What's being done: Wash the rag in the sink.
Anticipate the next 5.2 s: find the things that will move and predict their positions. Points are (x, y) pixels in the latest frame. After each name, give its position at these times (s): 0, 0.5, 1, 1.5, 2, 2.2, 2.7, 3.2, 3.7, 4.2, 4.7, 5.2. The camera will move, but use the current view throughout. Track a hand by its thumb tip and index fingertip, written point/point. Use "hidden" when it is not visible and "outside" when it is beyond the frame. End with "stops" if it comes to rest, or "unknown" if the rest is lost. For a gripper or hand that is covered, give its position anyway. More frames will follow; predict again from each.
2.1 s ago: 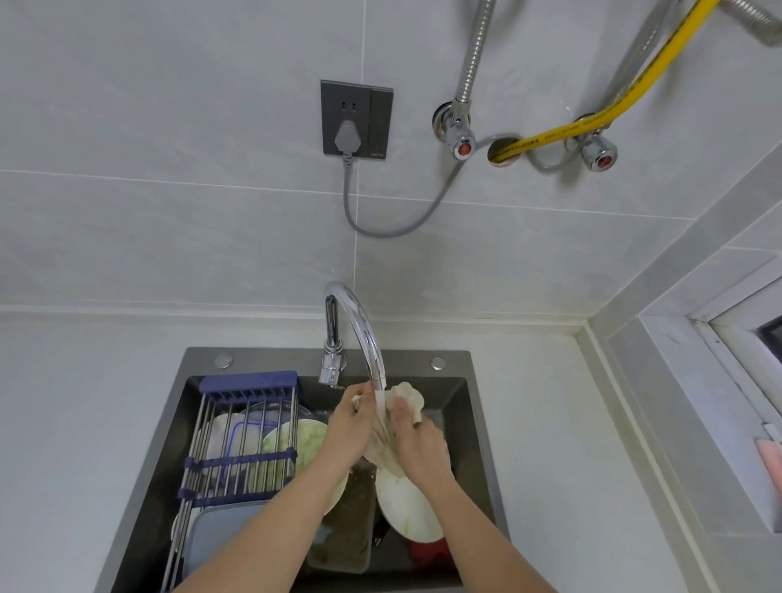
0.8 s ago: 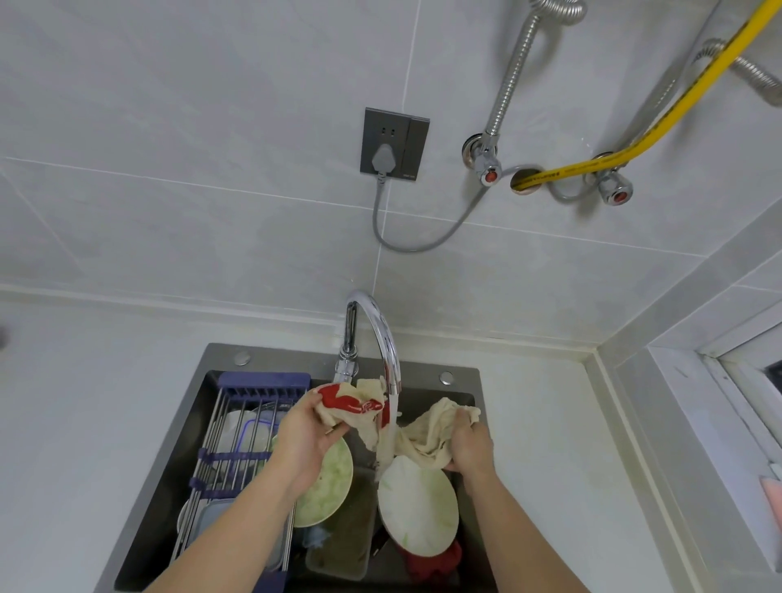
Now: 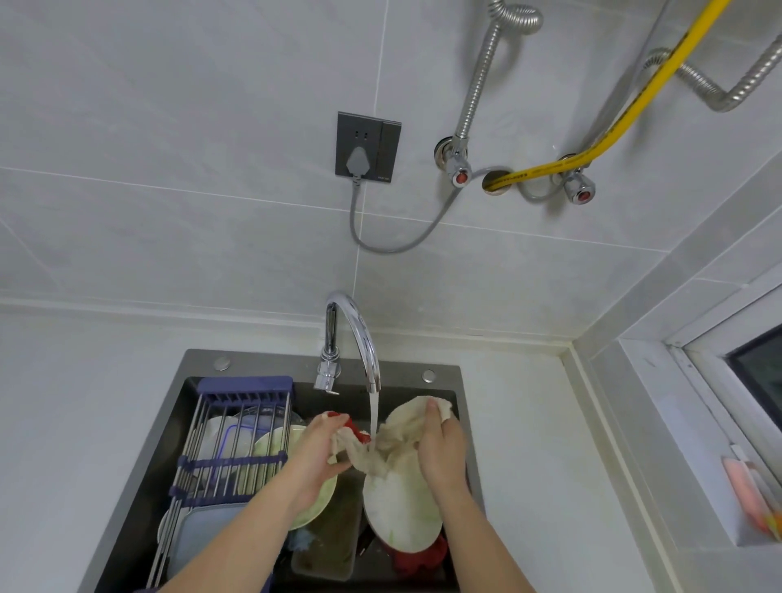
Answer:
cream rag with red print: (389, 440) (383, 441) (374, 437) (362, 430) (366, 446) (371, 454) (384, 442) (384, 444) (399, 428) (396, 452) (421, 424) (421, 449)
left hand: (348, 418)/(347, 421) (363, 421)/(370, 418) (353, 405)/(371, 408) (364, 395)/(360, 404) (360, 422)/(362, 409) (365, 417)/(365, 415) (368, 428)/(357, 397) (401, 489)/(403, 393) (411, 457)/(413, 427) (449, 460)/(447, 432) (420, 456)/(412, 438) (405, 457)/(404, 446)
right hand: (433, 401)/(415, 420) (401, 447)/(389, 452) (396, 430)/(380, 428) (366, 402)/(364, 408) (369, 412)/(383, 429) (383, 407)/(393, 434) (387, 412)/(402, 427) (381, 426)/(391, 437) (438, 490)/(432, 422) (439, 427)/(406, 375) (442, 427)/(440, 405) (419, 494)/(427, 476)

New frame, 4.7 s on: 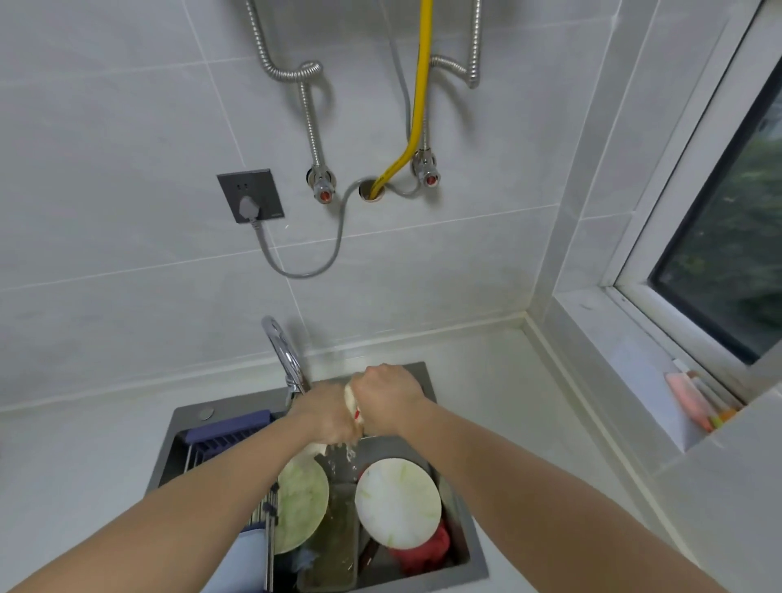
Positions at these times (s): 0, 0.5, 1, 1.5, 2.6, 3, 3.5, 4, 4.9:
cream rag with red print: (352, 410) (362, 433) (353, 408) (330, 419) (367, 400) (353, 414) (351, 410) (337, 401) (348, 401)
left hand: (357, 438)/(346, 424) (350, 445)/(350, 436) (354, 434)/(356, 415) (351, 437)/(342, 416) (381, 400)/(366, 383) (352, 394)/(378, 408) (364, 389)/(355, 388) (364, 385)/(353, 393) (367, 401)/(358, 390)
right hand: (369, 407)/(367, 389) (362, 472)/(369, 455) (367, 469)/(365, 394) (366, 401)/(339, 362) (390, 417)/(385, 424) (372, 408)/(361, 414) (373, 438)/(383, 401) (353, 462)/(367, 402) (348, 454)/(359, 423)

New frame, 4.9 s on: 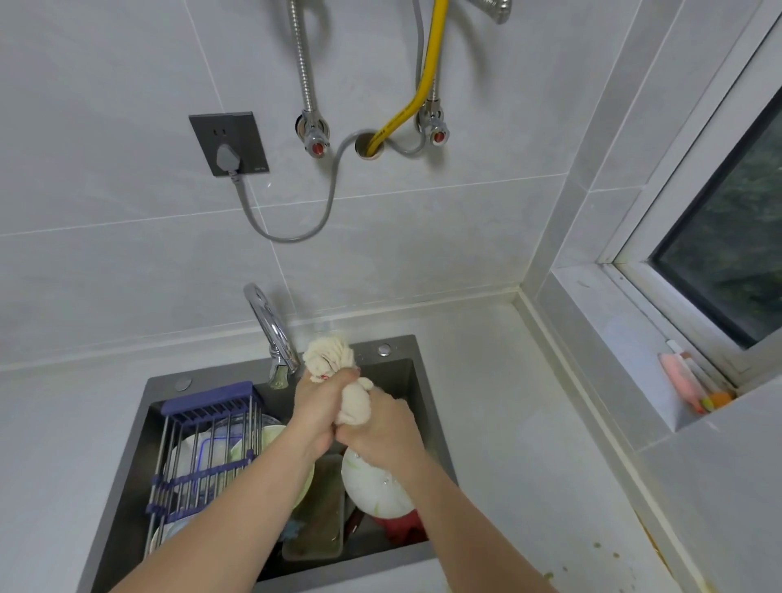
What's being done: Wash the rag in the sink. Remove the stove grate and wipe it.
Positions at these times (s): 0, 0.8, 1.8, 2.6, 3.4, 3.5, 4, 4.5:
cream rag with red print: (340, 377) (334, 353) (387, 395) hidden hidden hidden hidden hidden
left hand: (360, 377)/(350, 365) (356, 376)/(350, 360) (405, 402)/(392, 369) unknown
right hand: (339, 432)/(350, 399) (342, 405)/(351, 393) (419, 466)/(433, 435) unknown

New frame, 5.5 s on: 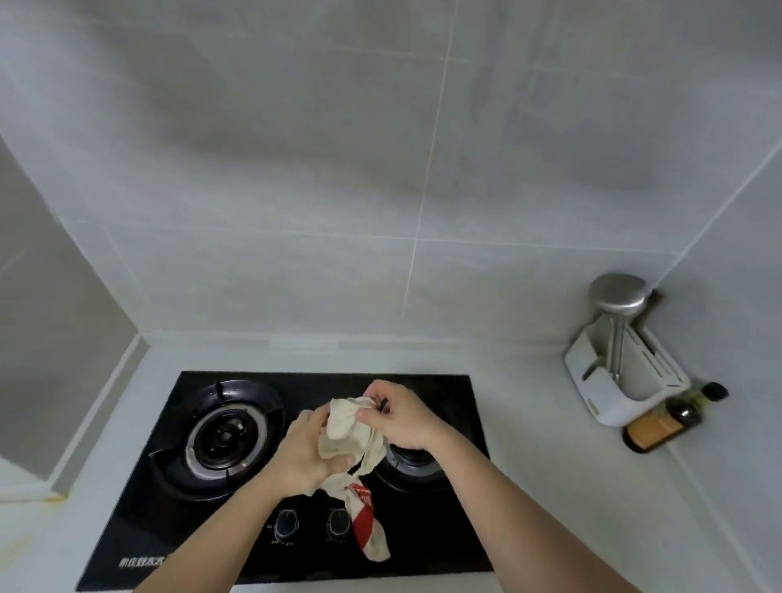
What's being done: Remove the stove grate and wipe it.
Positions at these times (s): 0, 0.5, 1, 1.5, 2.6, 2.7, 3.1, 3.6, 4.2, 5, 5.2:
cream rag with red print: (352, 452) (315, 460) (333, 468) (340, 467) (348, 480) (350, 474) (345, 460) (356, 480) (352, 481) (363, 486) (349, 468)
round black stove grate: (413, 455) (413, 455) (418, 431) stops
left hand: (354, 460)/(345, 416) (309, 421)/(302, 413) (385, 470)/(378, 433) (381, 462)/(387, 442) (381, 492)/(411, 474) (366, 465)/(389, 437) (346, 419)/(361, 434) (355, 435)/(368, 413) (375, 469)/(390, 453) (378, 458)/(402, 450) (340, 421)/(346, 404)
right hand: (358, 410)/(365, 410) (418, 479)/(417, 471) (392, 463)/(402, 478) (404, 470)/(414, 485) (413, 483)/(418, 489) (414, 479)/(420, 487) (425, 484)/(437, 491) (392, 465)/(406, 482) (396, 475)/(405, 485) (430, 479)/(441, 485) (460, 454)/(472, 461)

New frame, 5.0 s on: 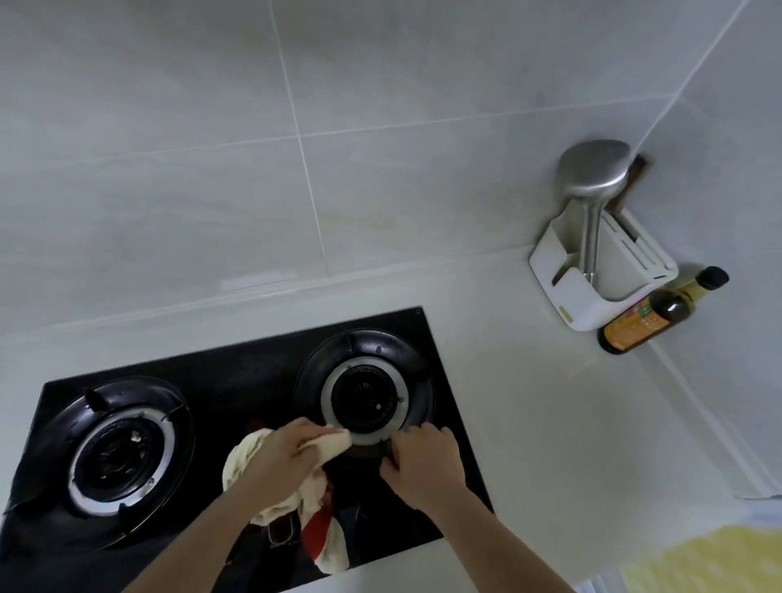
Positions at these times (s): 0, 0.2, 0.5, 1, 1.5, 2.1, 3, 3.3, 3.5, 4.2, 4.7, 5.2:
cream rag with red print: (297, 487) (278, 466) (283, 476) (297, 471) (289, 478) (267, 472) (298, 475) (301, 477) (293, 472) (298, 479) (300, 476) (279, 459)
round black stove grate: (364, 393) (364, 394) (364, 391) (364, 394) (365, 394) (363, 394) (364, 393) (365, 393) (364, 394) (363, 392) (365, 392) (363, 363)
left hand: (314, 444)/(342, 428) (255, 412)/(260, 387) (319, 501)/(345, 457) (320, 456)/(346, 431) (300, 429)/(324, 400) (242, 439)/(275, 423) (305, 436)/(326, 396) (314, 431)/(335, 401) (293, 418)/(318, 382) (310, 466)/(332, 439) (328, 453)/(343, 444) (253, 418)/(265, 385)
right hand: (383, 453)/(399, 454) (416, 413)/(431, 418) (338, 452)/(358, 473) (338, 458)/(357, 477) (342, 456)/(358, 470) (377, 457)/(391, 463) (337, 452)/(351, 455) (341, 453)/(353, 450) (343, 453)/(357, 452) (349, 446)/(371, 452) (330, 465)/(356, 454) (355, 389)/(362, 395)

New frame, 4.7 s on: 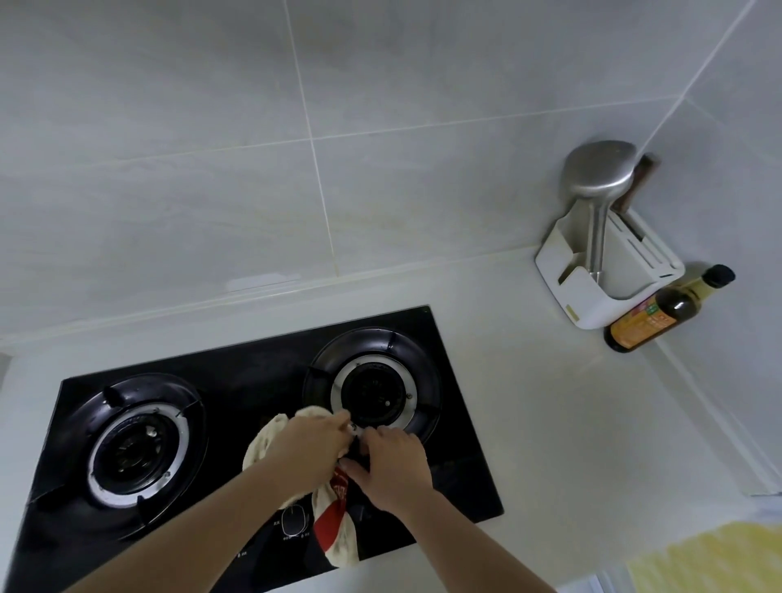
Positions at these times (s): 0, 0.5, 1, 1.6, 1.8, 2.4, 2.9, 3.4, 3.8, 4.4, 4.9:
cream rag with red print: (312, 471) (292, 453) (340, 429) (345, 398) (365, 407) (373, 392) (372, 398) (391, 438) (350, 432) (375, 444) (396, 449)
round black stove grate: (374, 389) (373, 360) (365, 365) (389, 308) (403, 282) (395, 336) (393, 335) (401, 335) (370, 321) (396, 342) (586, 376)
left hand: (339, 448)/(353, 440) (268, 413)/(278, 381) (327, 385)/(322, 308) (308, 335)/(294, 273) (338, 374)/(328, 310) (337, 318)/(325, 236) (340, 319)/(364, 310) (382, 429)/(421, 400) (312, 356)/(309, 325) (388, 396)/(394, 379) (408, 397)/(406, 391)
right hand: (340, 460)/(366, 450) (365, 385)/(372, 392) (370, 311)/(396, 346) (445, 260)/(470, 320) (462, 242)/(460, 301) (422, 298)/(426, 343) (431, 301)/(428, 338) (459, 294)/(444, 325) (443, 308)/(432, 340) (452, 309)/(445, 335) (592, 373)/(589, 382)

